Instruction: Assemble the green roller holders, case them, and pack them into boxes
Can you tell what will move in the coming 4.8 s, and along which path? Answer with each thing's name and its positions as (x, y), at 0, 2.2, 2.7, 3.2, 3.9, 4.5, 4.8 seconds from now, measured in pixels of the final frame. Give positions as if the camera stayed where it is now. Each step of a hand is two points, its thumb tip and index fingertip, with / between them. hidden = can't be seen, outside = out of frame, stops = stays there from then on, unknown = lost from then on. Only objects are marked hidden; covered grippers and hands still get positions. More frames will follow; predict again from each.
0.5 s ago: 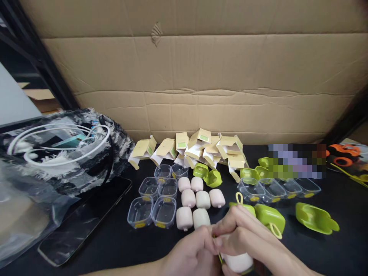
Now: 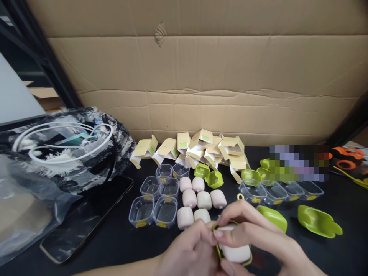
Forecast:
green roller holder: (233, 247) (231, 192) stops
pink roller: (235, 245) (232, 190) stops
green roller holder: (215, 179) (215, 179) (215, 179) (221, 170) (204, 207) (213, 209) (214, 226)
pink roller: (218, 199) (218, 199) (218, 199) (218, 199) (220, 199) (232, 177) (226, 214)
right hand: (228, 261)/(216, 253) (221, 175)/(217, 170) (218, 177)/(215, 172) (228, 176)/(218, 163) (218, 204)/(215, 189) (236, 191)/(230, 165) (222, 226)/(218, 197)

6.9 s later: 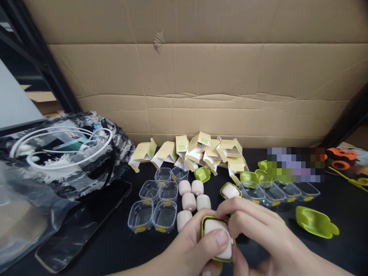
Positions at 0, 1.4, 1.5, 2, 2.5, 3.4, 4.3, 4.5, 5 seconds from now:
green roller holder: (217, 238) (225, 242) (226, 243) (228, 251) (221, 238) (337, 178) (334, 207) stops
pink roller: (218, 237) (229, 238) (230, 240) (230, 246) (223, 233) (349, 185) (323, 208) stops
green roller holder: (316, 222) (316, 222) (316, 222) (316, 222) (316, 222) (316, 222) (316, 219) (329, 227) (186, 195)
left hand: (223, 227)/(224, 227) (216, 227)/(226, 227) (218, 233)/(225, 227) (223, 246)/(226, 230) (210, 211)/(225, 235) unknown
right hand: (236, 236)/(231, 248) (220, 243)/(218, 234) (222, 244)/(218, 240) (222, 249)/(217, 248) (217, 238)/(211, 225) (325, 187)/(339, 175) (311, 228)/(311, 208) (311, 239)/(312, 212) (236, 214)/(217, 198)

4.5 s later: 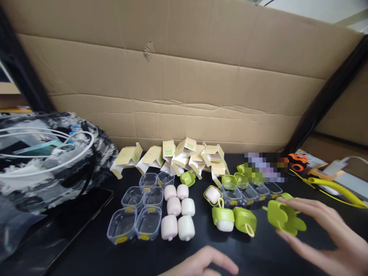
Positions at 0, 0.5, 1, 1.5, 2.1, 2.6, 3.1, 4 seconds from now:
green roller holder: (285, 218) (171, 199) (187, 206) (195, 227) (197, 240) (197, 243) (198, 244) (277, 206)
white roller: (186, 228) (186, 228) (192, 240) (208, 230) (204, 249) (206, 252) (205, 253) (291, 213)
right hand: (275, 231)/(276, 208) (216, 214)/(200, 200) (194, 240)/(192, 240) (207, 248)/(202, 215) (198, 258)/(185, 248) (201, 264)/(193, 259) (200, 261)/(194, 263) (278, 219)/(280, 204)

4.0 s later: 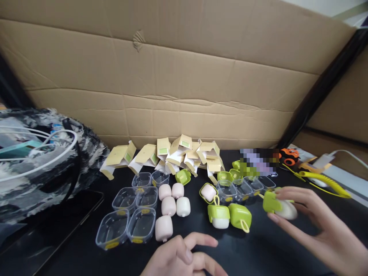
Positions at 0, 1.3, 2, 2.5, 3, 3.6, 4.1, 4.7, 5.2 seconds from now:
green roller holder: (273, 203) hidden hidden (262, 205) stops
white roller: (286, 210) hidden hidden hidden (263, 213) stops
green roller holder: (183, 177) (183, 177) (180, 178) (201, 227) (201, 261) (191, 246) (181, 247) (193, 254) (191, 261)
white roller: (183, 206) (183, 206) (183, 206) (183, 206) (186, 209) (201, 225) (199, 236) (198, 248) (201, 253)
right hand: (273, 215)/(275, 201) (252, 220)/(239, 202) (184, 179)/(178, 176) (206, 239)/(191, 223) (195, 210)/(189, 213) (207, 232)/(191, 220) unknown

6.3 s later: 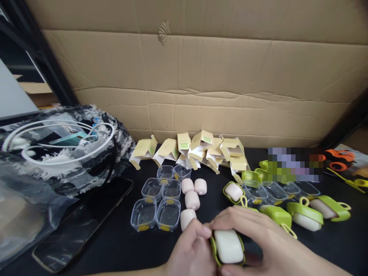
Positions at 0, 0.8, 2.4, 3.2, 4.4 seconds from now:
green roller holder: (228, 248) (217, 181) stops
white roller: (229, 246) (213, 185) stops
green roller holder: (251, 179) (251, 179) (240, 262) (213, 233) (224, 252)
pink roller: (188, 219) (188, 219) (210, 200) (226, 240) (227, 249)
left hand: (212, 230)/(225, 232) (218, 255)/(242, 251) (219, 245)/(252, 248) (211, 222)/(218, 223) (221, 238)/(215, 235)
right hand: (225, 259)/(214, 230) (232, 172)/(229, 171) (211, 211)/(210, 197) (224, 247)/(213, 230) (218, 265)/(207, 233)

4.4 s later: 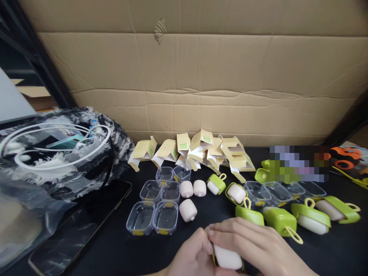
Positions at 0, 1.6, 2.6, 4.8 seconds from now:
green roller holder: (224, 259) (221, 258) (218, 199) (217, 212)
pink roller: (228, 255) (223, 259) (223, 208) (219, 223)
left hand: (222, 243)/(216, 240) (238, 264)/(226, 253) unknown
right hand: (219, 273)/(207, 239) (239, 273)/(243, 265) (225, 211)/(218, 206) (228, 216)/(231, 223)

